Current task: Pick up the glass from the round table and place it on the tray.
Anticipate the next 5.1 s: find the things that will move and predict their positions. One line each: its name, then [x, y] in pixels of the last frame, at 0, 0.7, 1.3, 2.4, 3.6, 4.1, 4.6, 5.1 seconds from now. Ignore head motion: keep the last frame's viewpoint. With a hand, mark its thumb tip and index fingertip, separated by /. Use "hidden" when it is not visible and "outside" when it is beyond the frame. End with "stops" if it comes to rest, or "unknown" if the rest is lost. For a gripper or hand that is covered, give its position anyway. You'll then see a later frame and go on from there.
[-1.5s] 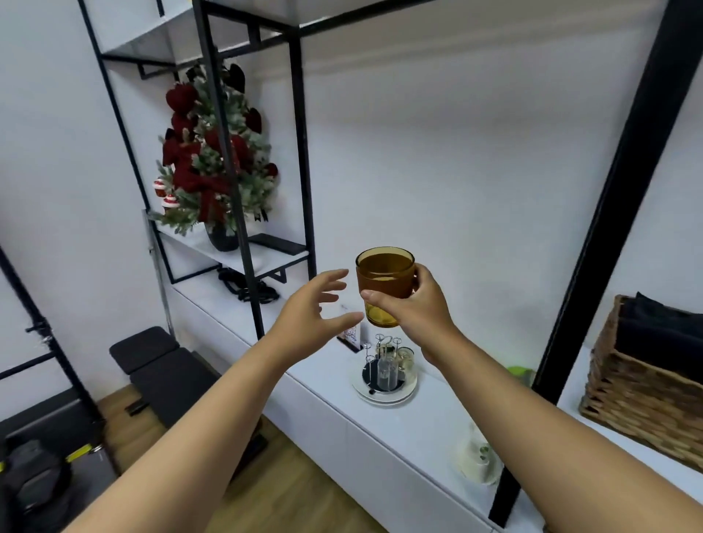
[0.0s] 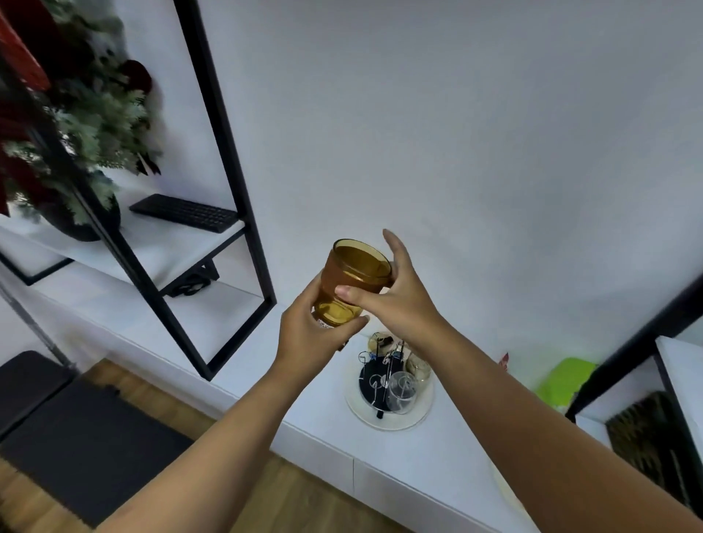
amber glass with brown sleeve: [351, 282] [378, 333] [368, 352] [371, 366] [372, 384] [371, 382] [363, 373] [364, 370]
left hand: [367, 318]/[343, 269] [372, 360]/[371, 310] [366, 352]/[356, 346] [382, 378]/[365, 353] [383, 397]/[370, 369] [383, 396]/[369, 370] [371, 393]/[361, 359] [370, 385]/[362, 351]
right hand: [337, 291]/[378, 231] [389, 358]/[376, 310] [368, 373]/[375, 337] [401, 401]/[405, 363] [397, 410]/[399, 369] [396, 407]/[400, 366] [377, 405]/[398, 369] [375, 407]/[400, 375]

